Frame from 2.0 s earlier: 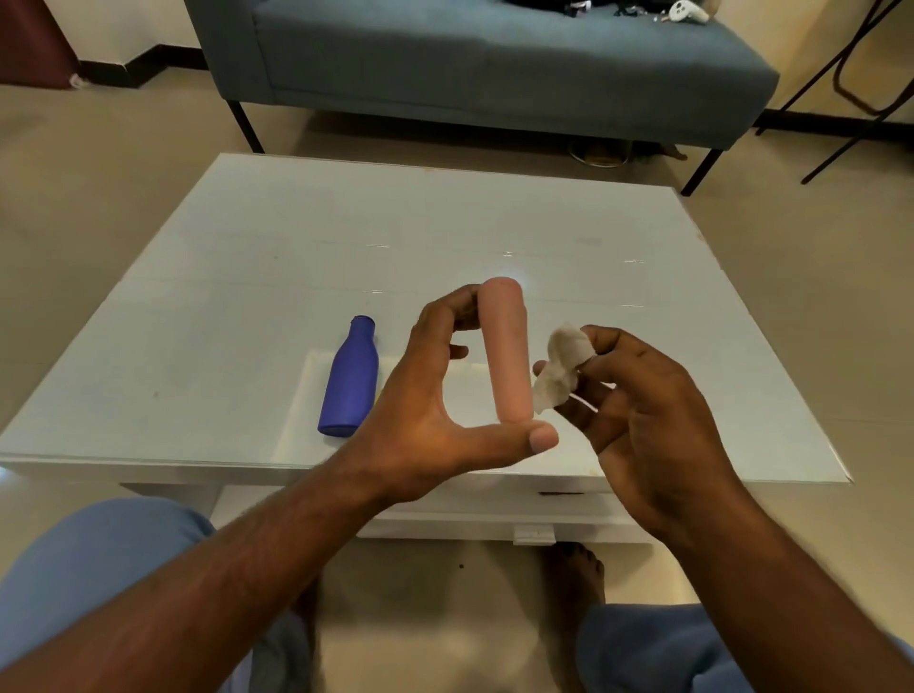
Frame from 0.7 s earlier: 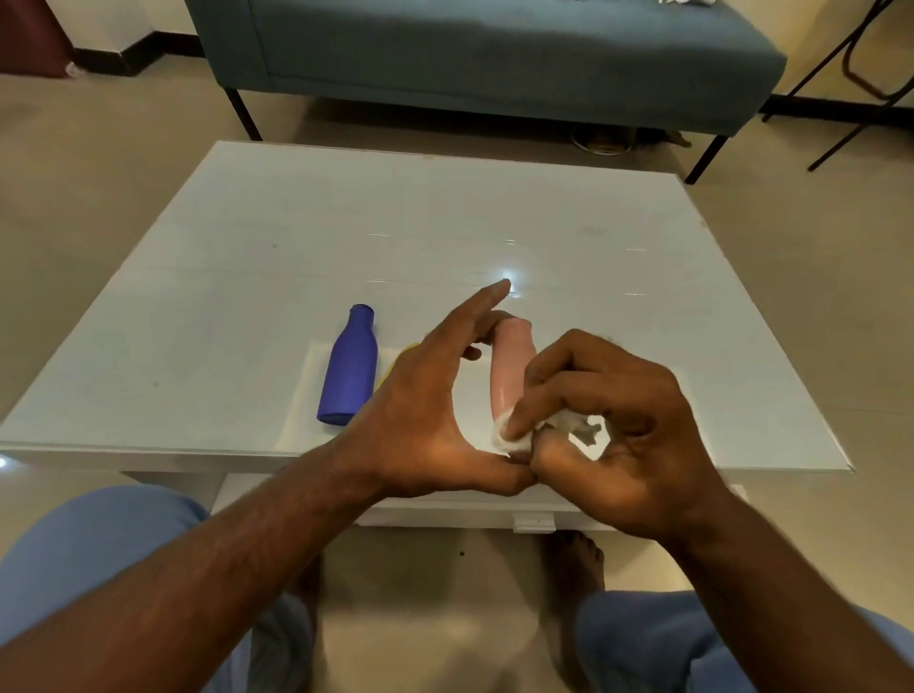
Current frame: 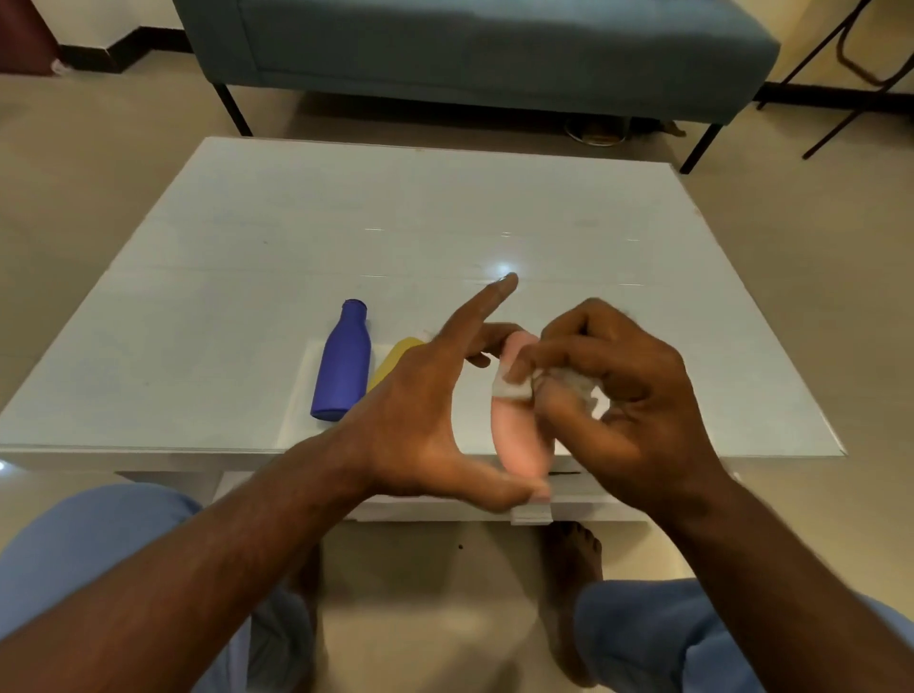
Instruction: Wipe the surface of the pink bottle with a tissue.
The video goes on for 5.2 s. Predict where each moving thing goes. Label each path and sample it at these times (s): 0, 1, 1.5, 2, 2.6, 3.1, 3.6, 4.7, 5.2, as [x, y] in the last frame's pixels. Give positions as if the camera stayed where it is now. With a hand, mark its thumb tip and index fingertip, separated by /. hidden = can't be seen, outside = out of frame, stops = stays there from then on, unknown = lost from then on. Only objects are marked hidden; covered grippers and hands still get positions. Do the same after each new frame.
pink bottle: [518, 412] [508, 370] [492, 359] [467, 325] [515, 370] [496, 341] [493, 352] [471, 333] [493, 333]
white tissue: [543, 383] [554, 331] [532, 365] [511, 399] [551, 327] [544, 361] [538, 365] [519, 372] [541, 326]
left hand: [538, 490]/[510, 287] [537, 433]/[480, 270] [530, 419]/[468, 265] [502, 356]/[451, 251] [538, 443]/[508, 293] [530, 408]/[488, 278] [534, 423]/[487, 281] [515, 394]/[451, 270] [518, 381]/[463, 277]
right hand: [543, 379]/[512, 371] [552, 332]/[557, 302] [548, 363]/[535, 344] [514, 374]/[515, 358] [555, 332]/[550, 318] [541, 352]/[547, 351] [546, 360]/[535, 356] [527, 369]/[521, 364] [558, 332]/[545, 315]

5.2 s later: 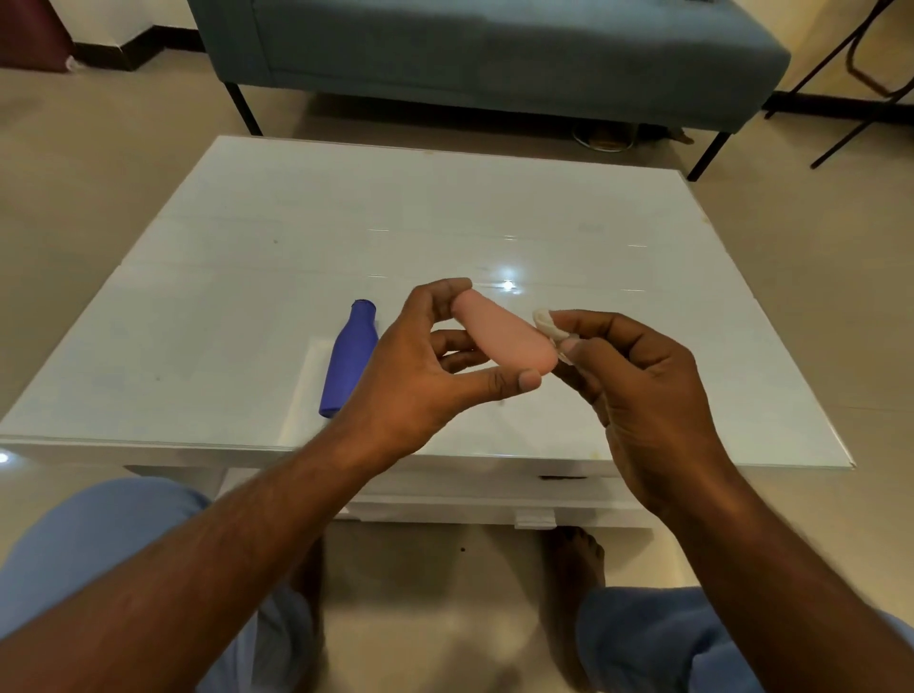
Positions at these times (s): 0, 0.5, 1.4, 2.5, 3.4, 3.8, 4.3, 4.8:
pink bottle: [504, 334] [511, 327] [474, 328] [439, 406] [444, 431] [455, 410] [453, 423] [466, 449]
white tissue: [551, 329] [562, 332] [507, 352] [465, 432] [467, 407] [521, 351] [473, 377] [484, 386]
left hand: [529, 382]/[475, 278] [493, 334]/[476, 302] [489, 315]/[455, 337] [452, 301]/[426, 297] [479, 320]/[469, 336] [453, 299]/[419, 319] [456, 308]/[448, 326] [489, 331]/[510, 374]
right hand: [568, 334]/[555, 317] [582, 329]/[567, 313] [510, 352]/[516, 339] [481, 426]/[469, 422] [479, 421]/[464, 407] [532, 344]/[523, 333] [480, 390]/[472, 358] [495, 388]/[484, 378]

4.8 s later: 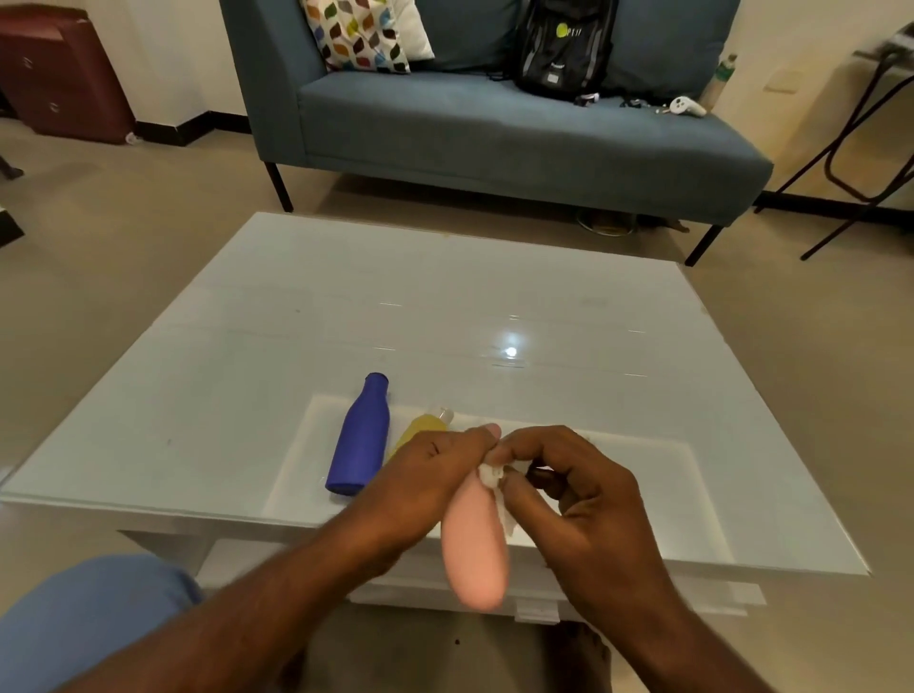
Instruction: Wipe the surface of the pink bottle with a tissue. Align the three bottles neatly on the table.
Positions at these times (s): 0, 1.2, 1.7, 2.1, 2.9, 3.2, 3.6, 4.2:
pink bottle: [473, 539] [471, 540] [459, 481] [488, 459] [471, 457] stops
white tissue: [494, 476] [481, 482] [507, 519] [523, 486] [502, 443] [565, 444] [519, 488] [519, 488]
yellow bottle: [420, 432] [420, 432] hidden hidden [433, 449] stops
left hand: [501, 421]/[520, 465] [486, 421]/[494, 451] [462, 381]/[422, 383] [458, 410]/[453, 404] [405, 466]/[433, 398] [398, 496]/[408, 394] [398, 495]/[409, 399] [394, 488]/[408, 397]
right hand: [505, 478]/[495, 470] [496, 483]/[481, 471] [489, 496]/[487, 495] [494, 490]/[505, 480] [489, 479]/[491, 465] [576, 456]/[560, 423] [519, 483]/[488, 457] [526, 491]/[518, 465]

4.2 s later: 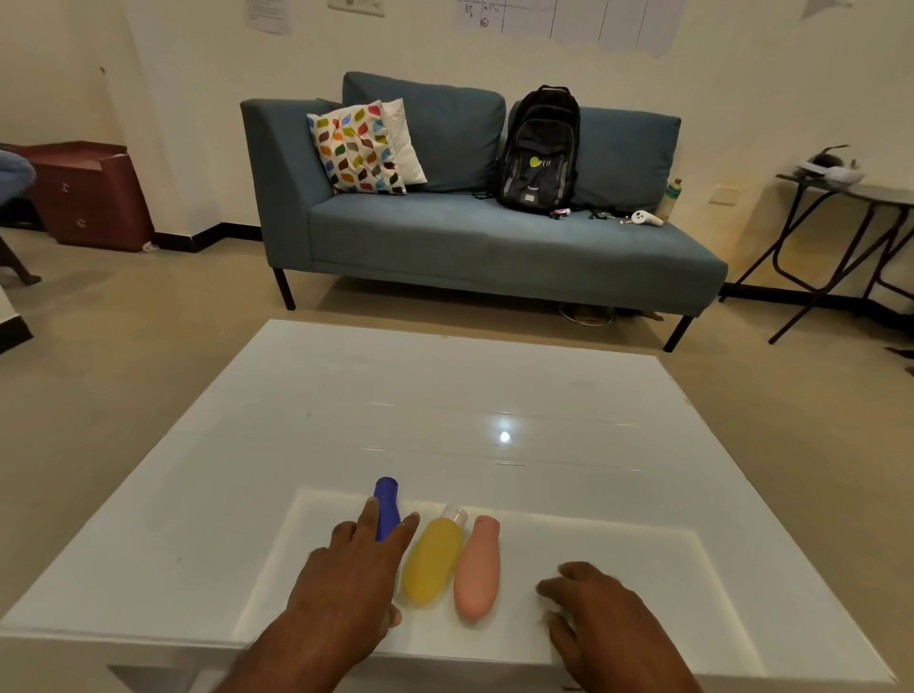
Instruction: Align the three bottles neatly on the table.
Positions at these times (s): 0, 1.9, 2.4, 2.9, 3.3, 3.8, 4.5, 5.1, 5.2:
pink bottle: [477, 569] [477, 569] [477, 569] [477, 569] [477, 569] [488, 544] [502, 529] stops
yellow bottle: [433, 557] [433, 557] [433, 557] [433, 557] [433, 557] [439, 549] [454, 539] stops
blue bottle: [384, 517] [384, 517] [384, 517] [384, 517] [384, 517] [407, 520] [410, 507] [401, 514] [403, 515]
right hand: [541, 604]/[530, 574] [518, 597]/[514, 514] [533, 588]/[534, 507] [549, 595]/[554, 511] [522, 608]/[518, 534] [484, 598]/[491, 507] [484, 574]/[488, 509] [502, 585]/[500, 513] [505, 587]/[499, 514]

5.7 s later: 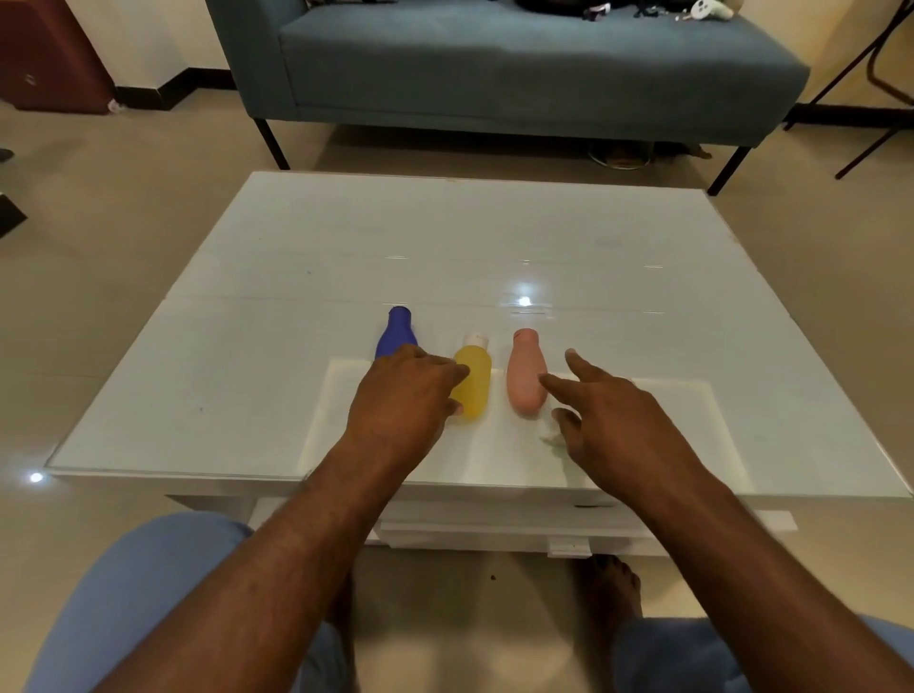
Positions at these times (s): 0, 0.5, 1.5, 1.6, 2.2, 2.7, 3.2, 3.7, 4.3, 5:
pink bottle: [526, 372] [526, 372] [526, 372] [526, 372] [520, 364] [522, 366] [529, 372] [528, 373] [531, 374] [537, 356]
white tissue: [554, 437] [554, 437] [564, 359] [547, 361] [519, 376] [526, 365] [534, 353] [534, 373] hidden hidden
yellow bottle: [471, 379] [474, 374] [475, 372] [475, 372] [475, 372] [475, 372] [475, 372] [475, 372] [475, 372] [485, 365]
left hand: [461, 394]/[459, 365] [466, 385]/[459, 354] [539, 443]/[548, 387] [541, 454]/[547, 391] [536, 449]/[546, 387] [537, 447]/[540, 389] [525, 456]/[545, 389] [527, 459]/[550, 388] [476, 431]/[477, 368] [443, 427]/[423, 355]
right hand: [558, 407]/[537, 368] [572, 404]/[570, 366] [583, 349]/[574, 354] [563, 349]/[555, 346] [534, 375]/[523, 359] [533, 393]/[523, 372] [556, 355]/[543, 339] [547, 390]/[537, 377] [560, 406]/[531, 362] [550, 408]/[496, 359]

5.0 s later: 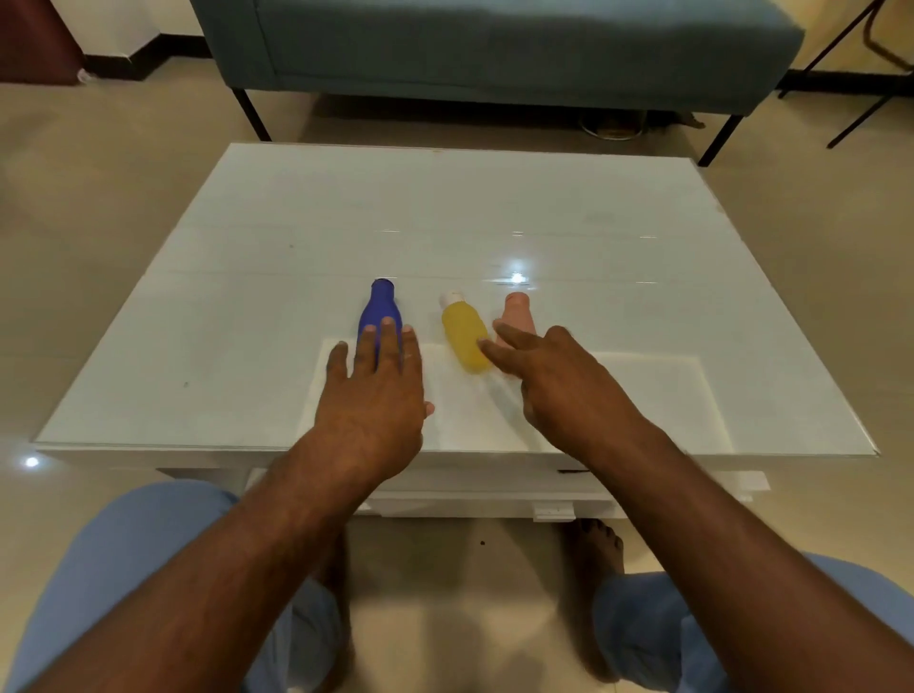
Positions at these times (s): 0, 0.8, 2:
left hand: [426, 395]/[405, 325] [466, 396]/[460, 323] [460, 370]/[448, 295]
right hand: [531, 374]/[477, 328] [538, 373]/[511, 335] [595, 374]/[574, 353]

